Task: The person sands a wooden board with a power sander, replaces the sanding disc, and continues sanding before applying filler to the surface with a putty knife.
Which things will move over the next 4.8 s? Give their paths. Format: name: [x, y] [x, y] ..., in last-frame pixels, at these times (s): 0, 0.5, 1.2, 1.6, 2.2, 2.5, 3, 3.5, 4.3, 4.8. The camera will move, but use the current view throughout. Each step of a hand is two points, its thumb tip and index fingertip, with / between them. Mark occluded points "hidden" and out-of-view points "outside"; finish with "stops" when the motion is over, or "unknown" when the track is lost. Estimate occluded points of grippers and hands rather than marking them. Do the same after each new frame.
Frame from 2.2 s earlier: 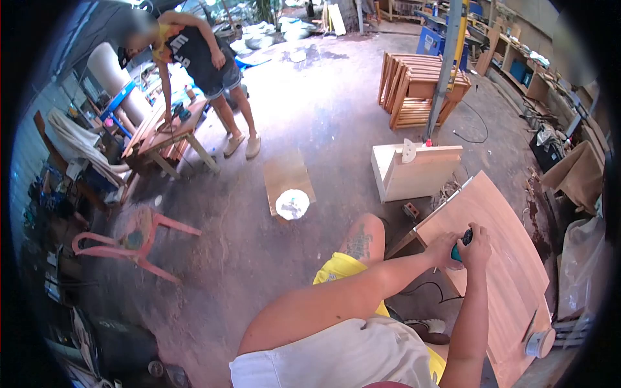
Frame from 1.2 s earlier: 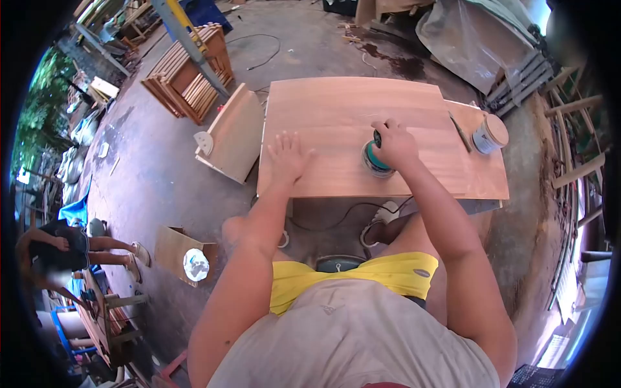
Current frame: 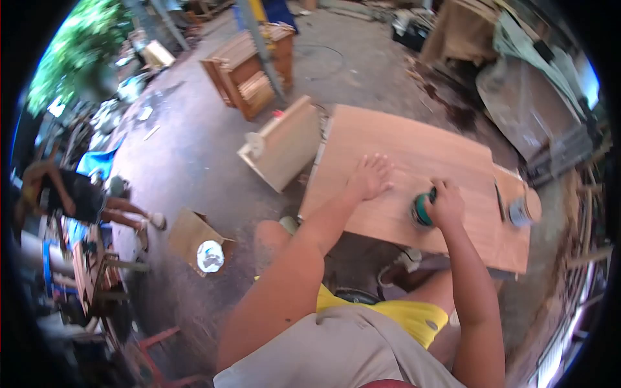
pale round sanding disc with holes: hidden hidden [35, 247] [35, 247] [35, 247] [92, 171] [183, 198] [282, 236] [496, 228] [506, 245]
left hand: [390, 185]/[390, 164] [337, 206]/[321, 184] [335, 242]/[326, 227] [335, 240]/[327, 225] [122, 192]/[128, 188] [94, 167]/[116, 159] [218, 151]/[223, 149] [312, 173]/[311, 188] [389, 213]/[392, 216] [389, 215]/[386, 194]
right hand: [429, 200]/[434, 182] [430, 199]/[435, 181] [430, 200]/[437, 179] [430, 199]/[436, 179] [430, 198]/[436, 180] [430, 199]/[436, 180] [429, 197]/[436, 181] [429, 198]/[436, 180] [493, 233]/[499, 226] [521, 232]/[531, 237]

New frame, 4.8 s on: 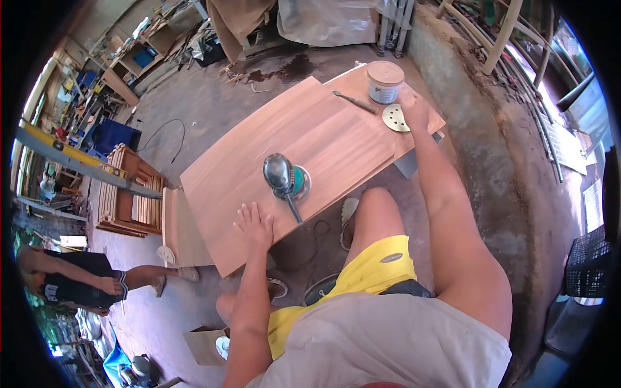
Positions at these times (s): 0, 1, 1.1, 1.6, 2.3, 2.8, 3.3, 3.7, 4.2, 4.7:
white tub of wood filler: [383, 88] [355, 120] [343, 138] [329, 159] [335, 150] stops
round plastic tub lid: [385, 73] [351, 99] [339, 116] [326, 142] [391, 101] [382, 115] [382, 115] [382, 115] [382, 115] [384, 109]
large wooden board: [281, 160] [281, 160] [281, 160] [281, 160] [281, 160] [281, 160] [276, 164] [275, 164] [271, 169] [298, 163]
left hand: [270, 216]/[254, 203] [268, 212]/[251, 199] [268, 212]/[251, 200] [267, 211]/[250, 199] [267, 211]/[251, 200] [266, 212]/[252, 200] [245, 225]/[230, 218] [207, 247]/[215, 260] [205, 254]/[208, 256] [230, 119]/[224, 106]
right hand: [399, 102]/[415, 94] [355, 117]/[341, 80] [345, 136]/[331, 97] [329, 168]/[314, 126] [374, 110]/[387, 100] [396, 161]/[405, 150] [376, 148]/[388, 132] [379, 148]/[391, 133] [372, 152]/[378, 132] [392, 107]/[393, 98]

